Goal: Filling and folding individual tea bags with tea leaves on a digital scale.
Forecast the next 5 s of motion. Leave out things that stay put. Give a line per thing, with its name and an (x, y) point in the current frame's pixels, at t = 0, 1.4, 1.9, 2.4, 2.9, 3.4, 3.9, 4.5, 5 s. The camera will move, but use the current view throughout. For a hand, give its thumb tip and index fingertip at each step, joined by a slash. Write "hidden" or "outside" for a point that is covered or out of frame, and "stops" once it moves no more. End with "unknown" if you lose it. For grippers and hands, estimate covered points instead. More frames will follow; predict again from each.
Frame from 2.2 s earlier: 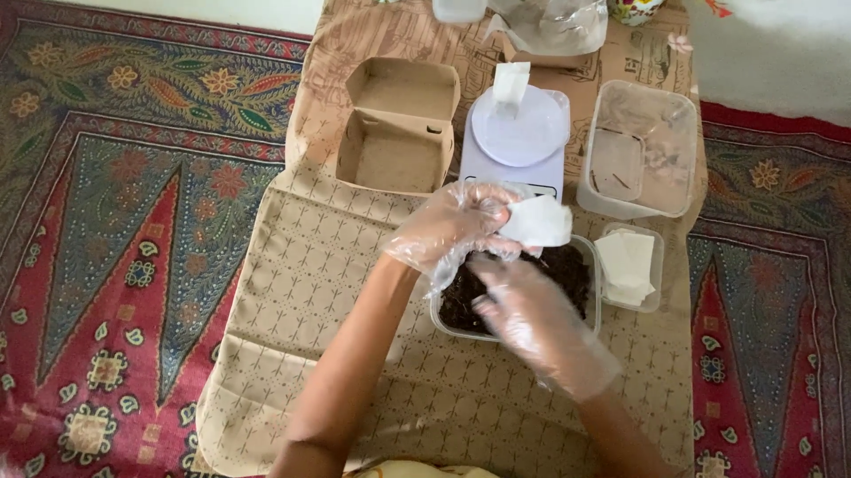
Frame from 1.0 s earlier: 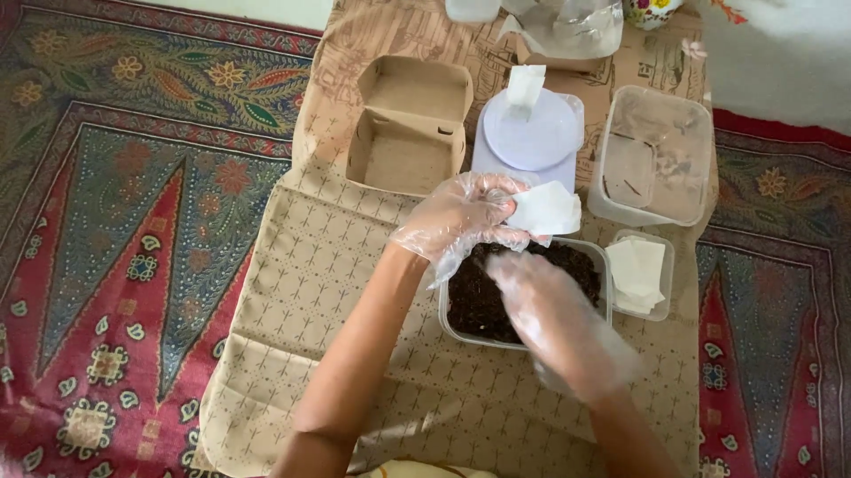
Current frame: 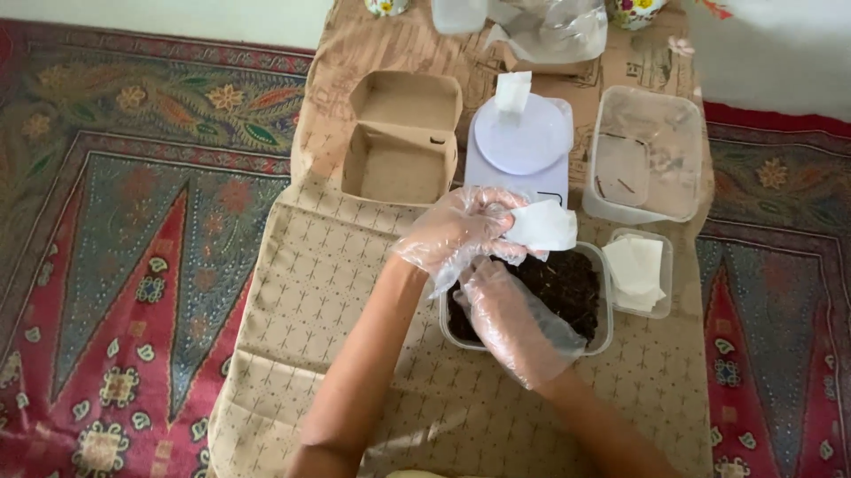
white paper tea bag: (543, 226) (559, 296) (563, 297) (562, 296) (561, 296) (549, 289) (536, 283) (528, 261) (519, 240)
left hand: (516, 221)/(527, 210) (525, 292)/(538, 276) (531, 294)/(543, 281) (532, 291)/(543, 279) (532, 291)/(543, 280) (528, 283)/(536, 273) (510, 272)/(531, 263) (507, 258)/(526, 246) (497, 242)/(506, 233)
right hand: (463, 287)/(463, 286) (596, 303)/(591, 281) (607, 295)/(592, 284) (602, 303)/(590, 287) (609, 294)/(593, 293) (613, 297)/(605, 289) (560, 306)/(556, 306) (563, 304)/(553, 307) (496, 304)/(480, 303)

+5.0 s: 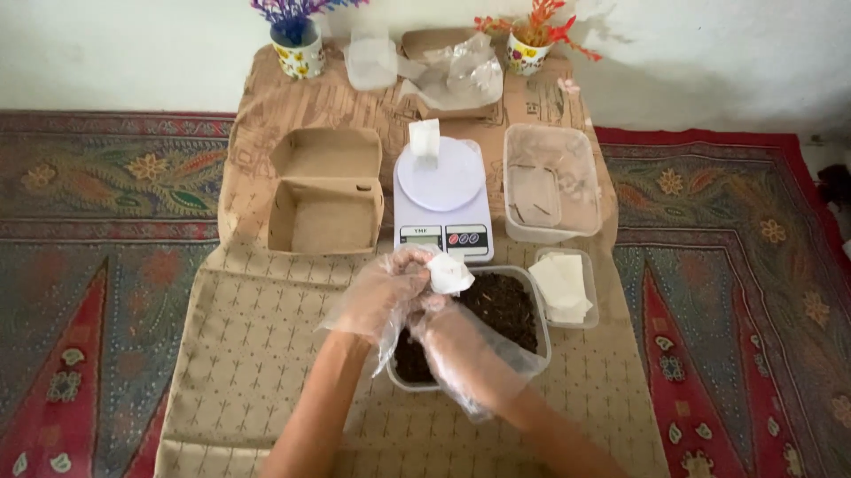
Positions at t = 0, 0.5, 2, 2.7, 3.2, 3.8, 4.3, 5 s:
white paper tea bag: (448, 275) (450, 277) (475, 318) (472, 316) (471, 317) (466, 308) (465, 310) (471, 297)
left hand: (427, 280)/(435, 269) (431, 275)/(440, 267) (455, 316)/(463, 306) (450, 313)/(459, 306) (450, 310)/(460, 308) (444, 307)/(455, 301) (440, 313)/(451, 301) (478, 319)/(471, 294)
right hand: (441, 340)/(426, 343) (419, 328)/(407, 335) (514, 316)/(498, 311) (515, 311)/(500, 313) (519, 318)/(499, 308) (487, 324)/(487, 331) (488, 312)/(491, 320) (475, 312)/(487, 311)

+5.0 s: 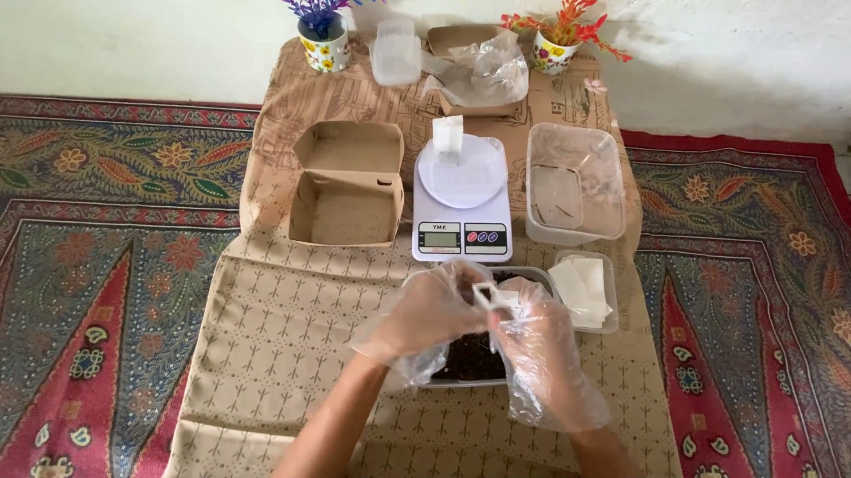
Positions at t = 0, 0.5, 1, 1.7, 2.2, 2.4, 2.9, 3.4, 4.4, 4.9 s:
white paper tea bag: (492, 297) (501, 285) (503, 289) (500, 287) (495, 285) (505, 285) (500, 283) (503, 285) (498, 281) (516, 280)
left hand: (502, 320)/(494, 294) (477, 294)/(494, 284) (483, 297)/(495, 288) (480, 295)/(494, 289) (481, 282)/(490, 276) (483, 285)/(487, 277) (486, 285)/(488, 280) (491, 290)/(492, 288) (490, 298)/(499, 283) (498, 309)/(507, 287)
right hand: (494, 313)/(507, 312) (509, 311)/(517, 282) (503, 295)/(508, 280) (512, 304)/(517, 278) (502, 312)/(514, 285) (507, 295)/(525, 300) (516, 294)/(527, 275) (503, 298)/(514, 274) (491, 312)/(492, 270) (508, 315)/(510, 296)

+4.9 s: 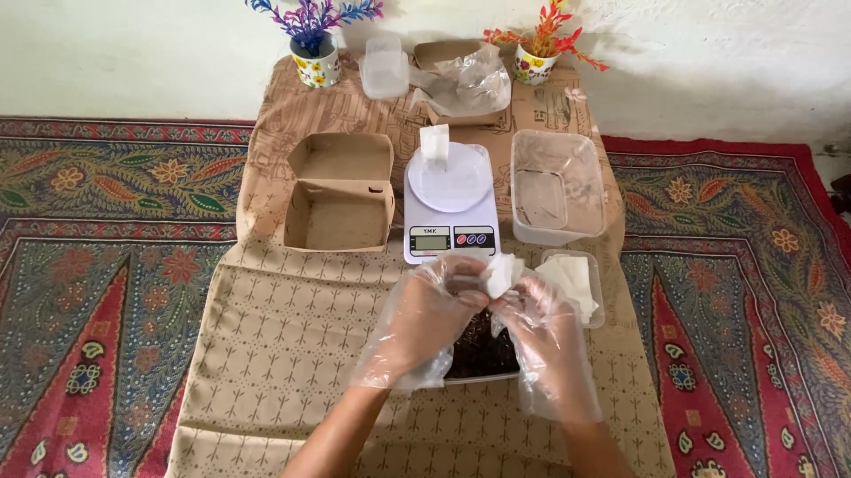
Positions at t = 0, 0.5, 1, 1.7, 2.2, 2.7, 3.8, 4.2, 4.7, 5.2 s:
white paper tea bag: (501, 275) (502, 279) (493, 287) (485, 293) (495, 293) (505, 291) (493, 294) (496, 291) (492, 284) (482, 284)
left hand: (484, 302)/(492, 280) (494, 302)/(500, 264) (490, 308)/(493, 294) (458, 266)/(452, 273) (488, 310)/(481, 262) (478, 300)/(488, 308) (481, 291)/(483, 308) (482, 287)/(482, 305) (480, 292)/(472, 311) (484, 300)/(471, 313)
right hand: (495, 309)/(497, 292) (486, 313)/(493, 291) (488, 317)/(479, 299) (497, 317)/(475, 305) (510, 308)/(499, 283) (500, 310)/(496, 289) (504, 296)/(509, 286) (506, 296)/(507, 299) (504, 300)/(506, 259) (489, 319)/(480, 293)

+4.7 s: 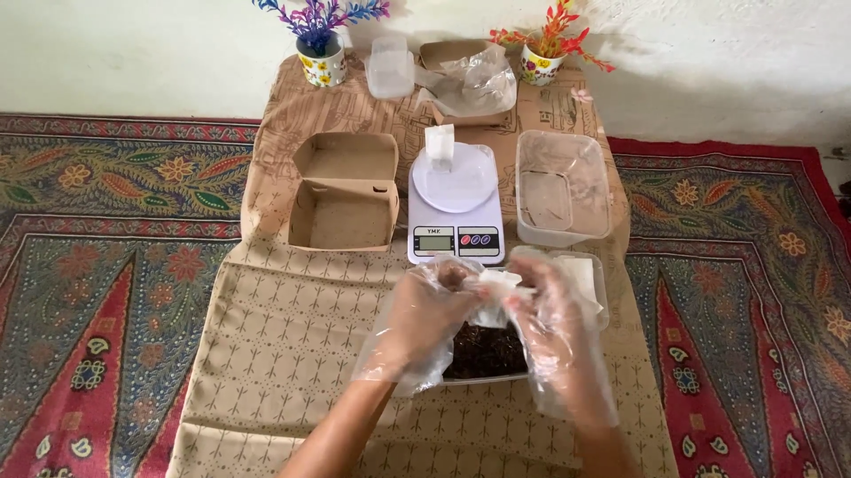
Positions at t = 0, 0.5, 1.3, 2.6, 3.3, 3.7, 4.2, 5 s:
white paper tea bag: (496, 285) (486, 285) (497, 302) (489, 265) (460, 150) (467, 143) stops
white paper tea bag: (440, 146) (440, 146) (440, 146) (440, 146) (440, 146) (440, 146) (436, 148) (477, 201)
left hand: (484, 293)/(476, 312) (488, 301)/(475, 314) (487, 291)/(490, 291) (455, 227)/(457, 228) (414, 211)/(425, 213) (425, 211)/(435, 216) (422, 212)/(431, 217) (478, 216)/(471, 214)
right hand: (508, 301)/(511, 260) (493, 321)/(484, 294) (483, 337)/(477, 332) (499, 272)/(504, 269) (469, 154)/(472, 155) (476, 119)/(480, 113) (447, 134)/(456, 133) (480, 222)/(485, 199)

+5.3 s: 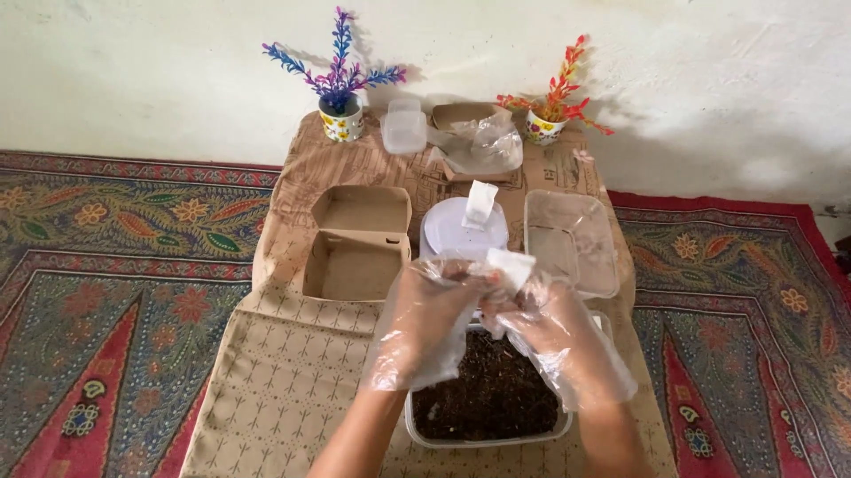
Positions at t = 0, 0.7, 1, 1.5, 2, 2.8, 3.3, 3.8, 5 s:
white paper tea bag: (509, 268) (527, 271) (520, 276) (522, 272) (525, 277) (531, 276) (543, 276) (533, 286) (534, 305)
left hand: (503, 281)/(499, 279) (513, 281)/(515, 271) (520, 287)/(523, 286) (527, 282)/(524, 280) (529, 281)/(524, 274) (534, 279)/(520, 264) (538, 293)/(543, 284) (504, 283)/(504, 281) (531, 312)/(534, 292)
right hand: (493, 314)/(496, 311) (535, 293)/(540, 275) (528, 293)/(534, 284) (528, 289)/(539, 272) (537, 289)/(541, 283) (546, 291)/(545, 282) (555, 298)/(556, 280) (551, 298)/(551, 287) (532, 311)/(527, 300)

